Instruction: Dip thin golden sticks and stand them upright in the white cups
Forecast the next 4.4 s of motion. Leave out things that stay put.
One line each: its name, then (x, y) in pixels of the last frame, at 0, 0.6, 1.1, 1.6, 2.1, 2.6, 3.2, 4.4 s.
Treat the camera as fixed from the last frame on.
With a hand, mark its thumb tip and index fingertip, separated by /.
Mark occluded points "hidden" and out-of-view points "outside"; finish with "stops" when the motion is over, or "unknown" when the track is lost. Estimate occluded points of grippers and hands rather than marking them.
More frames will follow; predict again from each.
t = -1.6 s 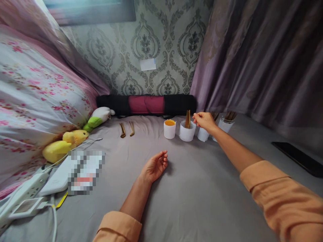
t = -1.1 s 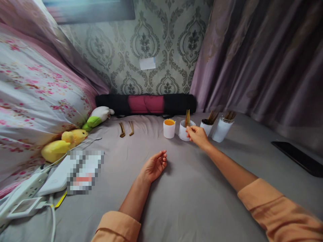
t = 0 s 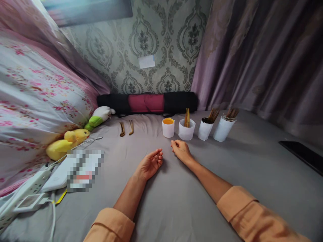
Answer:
left hand: (159, 152)/(161, 150) (152, 142)/(152, 141) (144, 136)/(143, 137) (139, 138)/(138, 137) (131, 134)/(131, 133) unknown

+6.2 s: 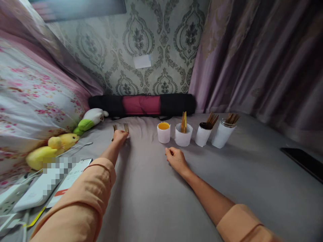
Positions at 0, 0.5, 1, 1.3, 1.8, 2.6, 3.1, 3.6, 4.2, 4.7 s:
thin golden stick: hidden (130, 131) (132, 133) (133, 134) (137, 136) (142, 142) (145, 144) (151, 139) (159, 141) (160, 153)
right hand: (166, 148)/(166, 156) (166, 149)/(165, 156) (166, 149)/(166, 156) (166, 149)/(166, 156) (166, 149)/(166, 156) (165, 149)/(165, 155) (166, 149)/(164, 155) (167, 148)/(165, 152) (165, 148)/(163, 152) (164, 151)/(161, 150)

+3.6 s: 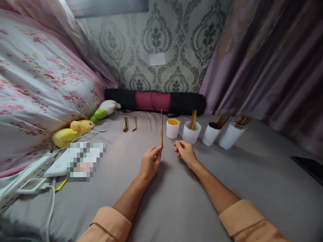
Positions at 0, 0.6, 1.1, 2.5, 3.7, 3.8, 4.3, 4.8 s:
thin golden stick: (162, 131) (169, 134) (169, 145) (176, 143) stops
left hand: (163, 152)/(166, 148) (160, 153)/(164, 148) (161, 155)/(165, 150) (165, 155)/(168, 154) stops
right hand: (176, 141)/(173, 146) (175, 141)/(172, 144) (174, 144)/(170, 142) (175, 143)/(172, 144) (173, 143)/(171, 144) (174, 143)/(172, 143) (182, 130)/(180, 133) (191, 126)/(190, 130)

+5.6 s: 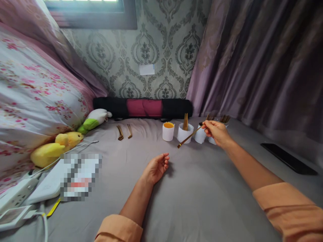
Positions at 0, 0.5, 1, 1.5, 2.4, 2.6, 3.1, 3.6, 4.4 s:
thin golden stick: (190, 136) (202, 122) (199, 117) (194, 119) (190, 122) (190, 123) stops
right hand: (204, 121)/(203, 124) (220, 107)/(218, 110) (213, 101)/(210, 105) (198, 105)/(197, 108) (191, 113)/(190, 116) (190, 114)/(189, 116) (189, 115)/(188, 117) (187, 118)/(187, 120) (191, 117)/(190, 120)

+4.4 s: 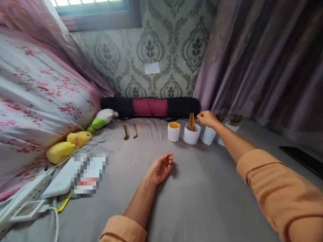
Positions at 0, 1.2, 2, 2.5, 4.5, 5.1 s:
left hand: (169, 155)/(171, 154) (165, 153)/(166, 152) (161, 152)/(161, 149) (156, 150)/(157, 147) (138, 136)/(137, 135) (137, 136)/(138, 135)

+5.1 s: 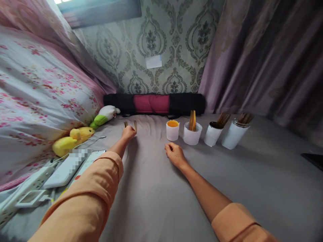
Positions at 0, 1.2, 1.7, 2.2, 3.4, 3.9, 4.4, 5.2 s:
thin golden stick: (135, 126) (135, 126) (135, 126) (135, 126) (135, 126) (137, 127) (140, 127) (146, 131)

